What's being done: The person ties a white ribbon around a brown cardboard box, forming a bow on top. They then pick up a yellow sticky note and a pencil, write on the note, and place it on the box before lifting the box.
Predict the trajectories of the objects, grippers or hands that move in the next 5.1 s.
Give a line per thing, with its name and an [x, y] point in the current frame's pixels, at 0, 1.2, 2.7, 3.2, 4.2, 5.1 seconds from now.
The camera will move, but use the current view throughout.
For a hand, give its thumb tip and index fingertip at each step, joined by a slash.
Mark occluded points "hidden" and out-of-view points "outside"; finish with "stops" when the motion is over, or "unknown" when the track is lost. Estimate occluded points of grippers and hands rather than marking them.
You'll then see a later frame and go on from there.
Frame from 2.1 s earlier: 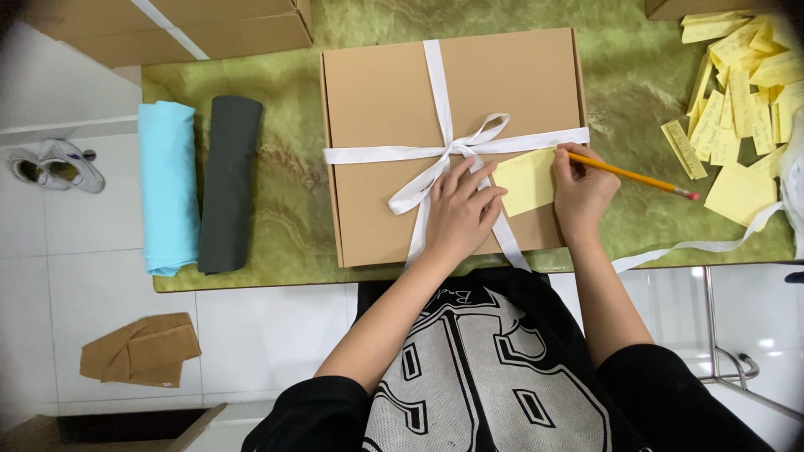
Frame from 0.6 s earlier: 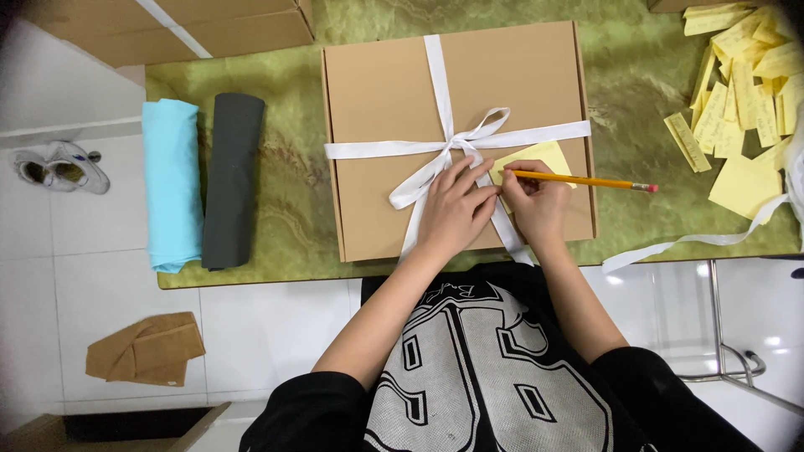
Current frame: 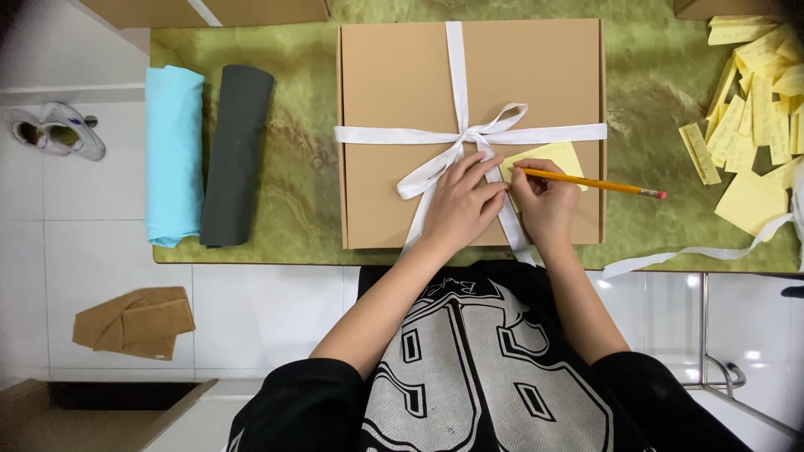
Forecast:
yellow pencil with pink eraser: [588, 182] [614, 173] [618, 174] [620, 178] stops
right hand: [518, 172]/[517, 168] [532, 168]/[532, 165] [537, 169]/[536, 168] [539, 168]/[538, 166] [548, 165]/[545, 162] [547, 164]/[546, 161]

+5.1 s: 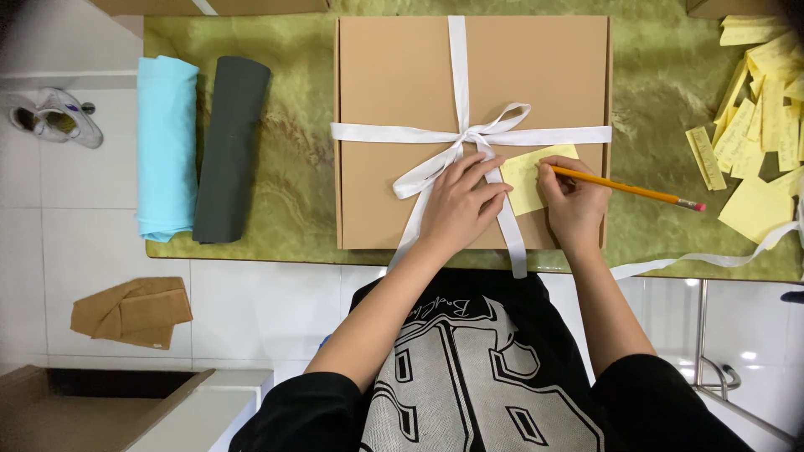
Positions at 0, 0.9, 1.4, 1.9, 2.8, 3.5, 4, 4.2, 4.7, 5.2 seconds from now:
yellow pencil with pink eraser: [622, 187] [640, 179] [640, 176] [642, 178] [638, 184] [649, 188] [650, 181] [648, 184] [655, 180] [687, 162]
right hand: [545, 167]/[544, 163] [554, 165]/[553, 161] [555, 170]/[552, 166] [558, 169]/[555, 165] [559, 165]/[558, 161] [571, 162]/[569, 159] [571, 163]/[569, 160] [572, 160]/[570, 158] [576, 162]/[573, 160] [643, 186]/[635, 216]

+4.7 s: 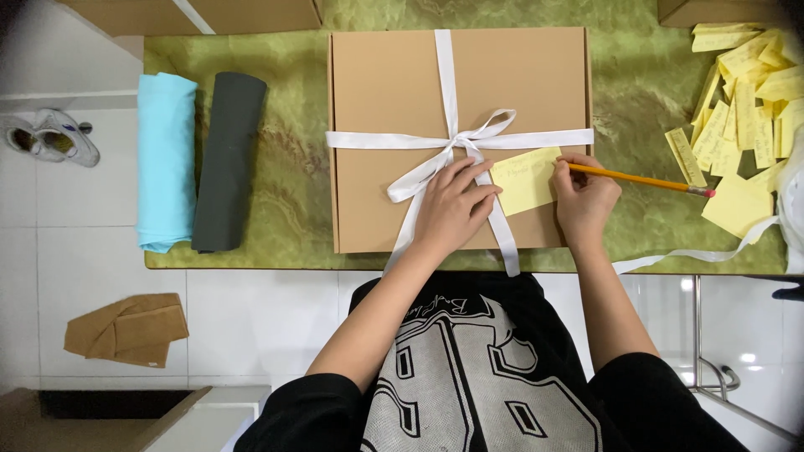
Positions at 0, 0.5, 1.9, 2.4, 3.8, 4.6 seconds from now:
yellow pencil with pink eraser: [636, 178] [666, 161] [667, 210] stops
yellow sticky note: [530, 180] [533, 182] [547, 159] [477, 107] [483, 116] [483, 123]
left hand: [490, 195]/[494, 193] [488, 193]/[495, 194] [479, 190]/[486, 186] [439, 149]/[452, 138] [380, 163]/[359, 135] [348, 231]/[340, 228]
right hand: [562, 165]/[560, 162] [628, 186]/[622, 215] [578, 154]/[588, 150] [502, 106]/[516, 99] [586, 186]/[598, 174] [591, 216]/[580, 212]

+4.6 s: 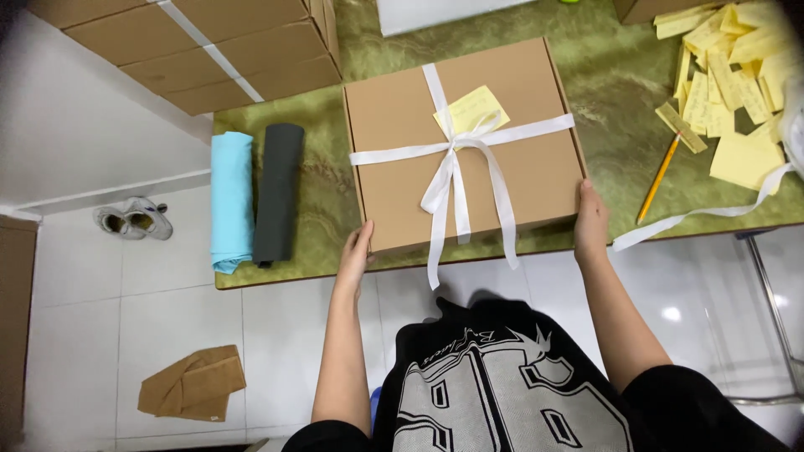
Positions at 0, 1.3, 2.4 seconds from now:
yellow sticky note: [471, 116] outside outside
brown cardboard box: [461, 144] outside outside
white ribbon tied in a bow: [455, 142] outside outside
left hand: [373, 217]/[369, 227] outside/[64, 112] outside
right hand: [581, 174]/[577, 181] outside outside

